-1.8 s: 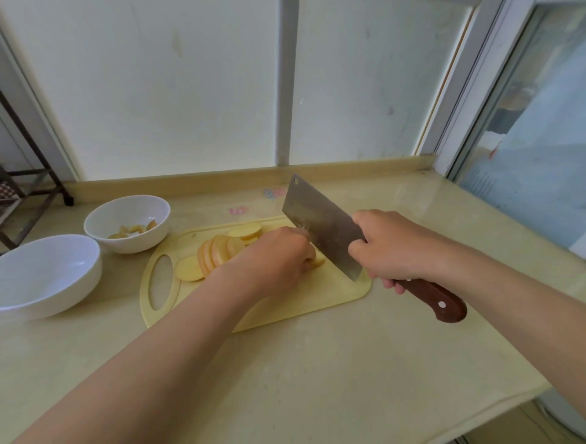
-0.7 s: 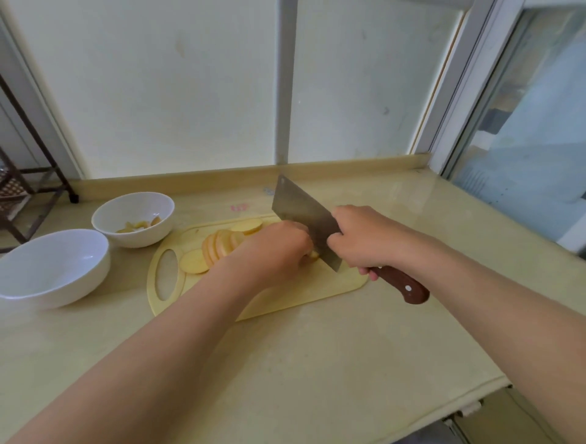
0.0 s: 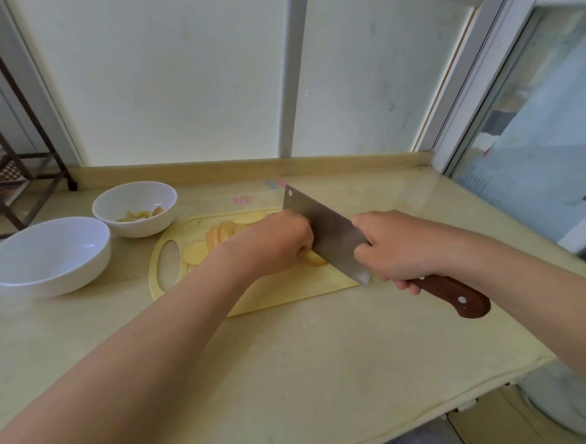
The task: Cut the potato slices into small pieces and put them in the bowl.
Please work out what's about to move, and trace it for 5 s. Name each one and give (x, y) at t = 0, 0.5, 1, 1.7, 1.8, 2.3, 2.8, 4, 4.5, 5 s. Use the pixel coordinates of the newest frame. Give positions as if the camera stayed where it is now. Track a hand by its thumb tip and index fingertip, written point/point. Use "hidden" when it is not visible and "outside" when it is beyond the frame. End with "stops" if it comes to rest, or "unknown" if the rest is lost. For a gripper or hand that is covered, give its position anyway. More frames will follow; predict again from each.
cleaver with brown wooden handle: (344, 244) (335, 239) (318, 228) (370, 251) (366, 252) (351, 261) (351, 265) (362, 243) (215, 200) (231, 194)
bunch of chopped potato pieces: (313, 257) (316, 259) (318, 253) (321, 245) (324, 244) hidden hidden hidden hidden (145, 207)
left hand: (289, 244)/(298, 252) (311, 258)/(300, 260) (300, 248)/(305, 257) (332, 256)/(313, 222) (333, 250)/(312, 221) (328, 235)/(322, 228) (332, 235)/(324, 229) (338, 207)/(336, 213) (193, 168)/(194, 174) (133, 186)/(144, 191)
right hand: (365, 243)/(364, 246) (354, 242)/(356, 245) (340, 236)/(337, 241) (387, 270)/(387, 268) (385, 272)/(384, 273) (366, 276)/(365, 277) (366, 277)/(368, 280) (368, 250)/(379, 259) (231, 206)/(240, 212) (253, 202)/(261, 207)

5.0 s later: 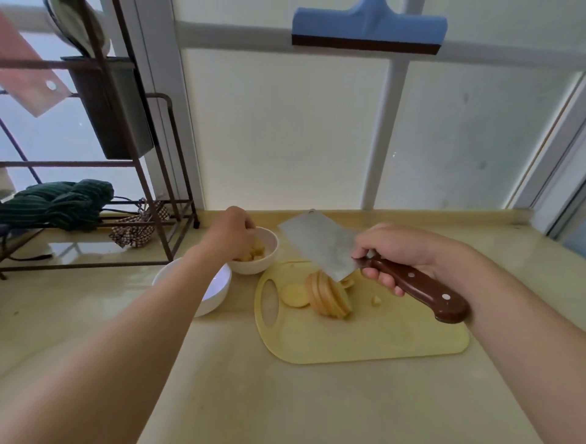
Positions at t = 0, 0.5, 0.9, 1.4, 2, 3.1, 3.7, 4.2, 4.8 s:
cleaver with brown wooden handle: (335, 249) (424, 294) (427, 309) (426, 306) (423, 304) (434, 302) (460, 293) (451, 296) (449, 296)
small stack of potato slices: (346, 280) (346, 280) (346, 280) (346, 280) (346, 280) (346, 280) (392, 285) (405, 303) (406, 307)
left hand: (246, 231)/(253, 235) (369, 278)/(374, 273) (371, 298)/(372, 308) (275, 227)/(283, 234) (351, 258)/(350, 245) (386, 248)/(381, 235) (392, 282)/(390, 277) (415, 319)/(399, 307) (403, 312)/(403, 294)
right hand: (354, 258)/(362, 264) (445, 314)/(447, 315) (443, 326)/(445, 327) (442, 326)/(444, 327) (440, 324)/(442, 327) (447, 321)/(450, 325) (466, 309)/(461, 313) (465, 318)/(463, 316) (471, 310)/(454, 304)

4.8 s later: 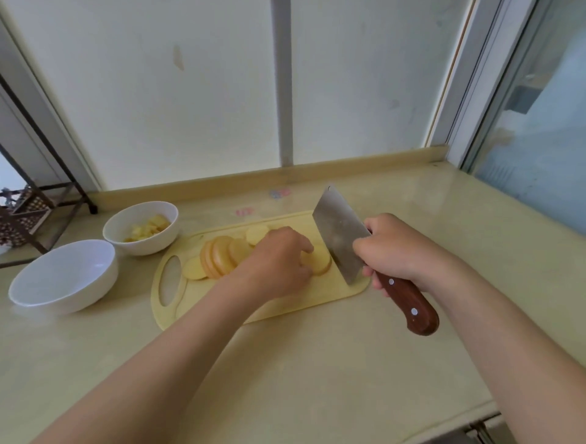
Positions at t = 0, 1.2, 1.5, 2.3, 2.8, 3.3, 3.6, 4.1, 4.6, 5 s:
cleaver with brown wooden handle: (348, 240) (345, 253) (317, 229) (334, 241) (333, 243) (337, 250) (314, 234) (328, 240) (331, 250) (314, 240)
left hand: (309, 264)/(312, 246) (329, 262)/(323, 260) (325, 262)/(326, 263) (312, 260)/(305, 272) (318, 260)/(313, 268) (315, 262)/(314, 266) (311, 263)/(316, 265) (311, 263)/(306, 275) stops
right hand: (366, 250)/(354, 247) (367, 264)/(380, 269) (337, 239)/(340, 241) (356, 244)/(359, 250) (358, 248)/(359, 252) (359, 258)/(362, 264) (343, 248)/(341, 249) (354, 246)/(352, 245) (356, 256)/(354, 255) (342, 253)/(339, 256)

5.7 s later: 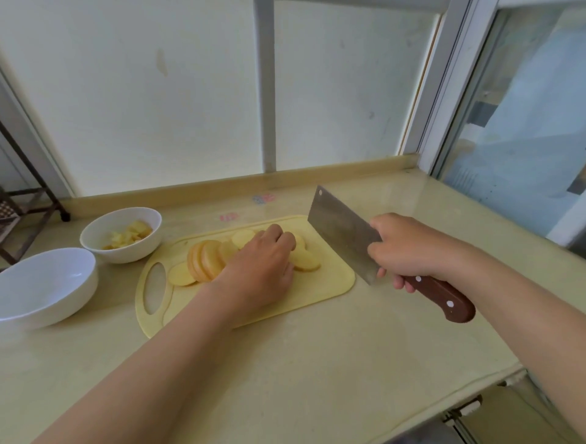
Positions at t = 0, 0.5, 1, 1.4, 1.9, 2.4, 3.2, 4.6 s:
cleaver with brown wooden handle: (354, 240) (339, 241) (336, 246) (339, 253) (349, 258) (347, 265) (326, 244) (331, 257)
left hand: (292, 258)/(293, 245) (304, 262)/(295, 222) (305, 264)/(296, 224) (304, 264)/(302, 232) (305, 263)/(308, 232) (305, 261)/(310, 243) (298, 261)/(295, 263) (294, 268)/(300, 276)
right hand: (380, 247)/(362, 240) (361, 248)/(352, 242) (357, 255)/(346, 247) (363, 266)/(355, 260) (373, 265)/(354, 258) (368, 275)/(357, 271) (345, 257)/(336, 254) (353, 264)/(347, 263)

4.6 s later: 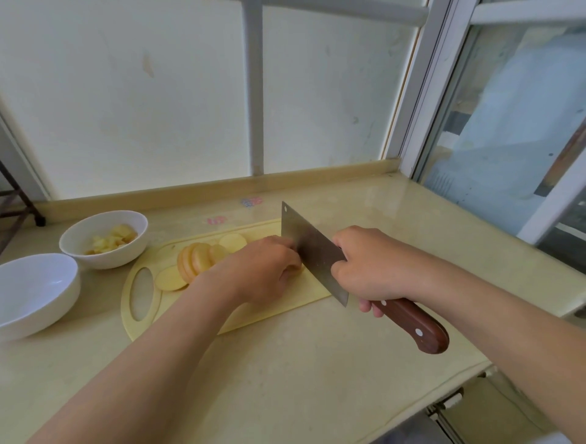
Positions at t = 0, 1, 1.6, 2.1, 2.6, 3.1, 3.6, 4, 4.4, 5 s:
cleaver with brown wooden handle: (323, 257) (306, 243) (305, 254) (301, 261) (297, 244) (301, 254) (294, 257) (283, 248) (332, 249) (333, 260)
small stack of potato slices: hidden (296, 265) hidden hidden (287, 267) (283, 267) (280, 268) (285, 262) (290, 255) (297, 257)
left hand: (286, 270)/(291, 278) (278, 271)/(281, 279) (275, 270)/(287, 276) (279, 269)/(292, 273) (272, 263)/(276, 271) (267, 262)/(269, 268) (265, 260)/(265, 272) (266, 261)/(265, 270) (267, 260)/(266, 268) (285, 265)/(283, 244)
right hand: (345, 264)/(338, 263) (330, 255)/(319, 252) (328, 267)/(319, 257) (323, 276)/(320, 279) (323, 256)/(313, 258) (324, 267)/(316, 265) (318, 275)/(314, 277) (304, 263)/(298, 265) (351, 257)/(343, 258) (350, 274)/(353, 277)

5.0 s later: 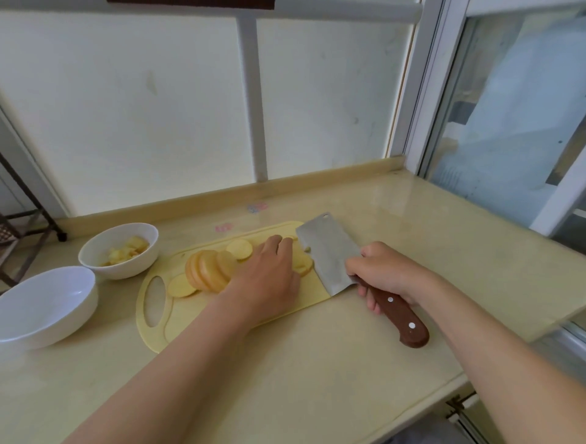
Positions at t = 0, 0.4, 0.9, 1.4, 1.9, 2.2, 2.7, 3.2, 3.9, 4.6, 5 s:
cleaver with brown wooden handle: (336, 261) (323, 265) (319, 271) (321, 272) (338, 265) (351, 264) (318, 245) (163, 231) (220, 219) (315, 246) (309, 261)
small stack of potato slices: (301, 259) hidden hidden hidden hidden hidden hidden hidden (125, 252) stops
left hand: (290, 268)/(287, 248) (307, 253)/(296, 235) (304, 254)/(298, 249) (312, 250)/(301, 255) (325, 249)/(321, 255) (339, 242)/(333, 246) (302, 220)/(295, 233) (158, 210)/(159, 223) (107, 212)/(125, 203) (252, 255)/(240, 232) (259, 253)/(252, 233)
right hand: (354, 274)/(357, 276) (335, 260)/(348, 274) (332, 266)/(348, 289) (334, 264)/(338, 279) (345, 266)/(352, 289) (353, 262)/(355, 277) (320, 247)/(324, 259) (176, 238)/(172, 245) (239, 211)/(247, 218) (334, 246)/(334, 263) (326, 258)/(324, 262)

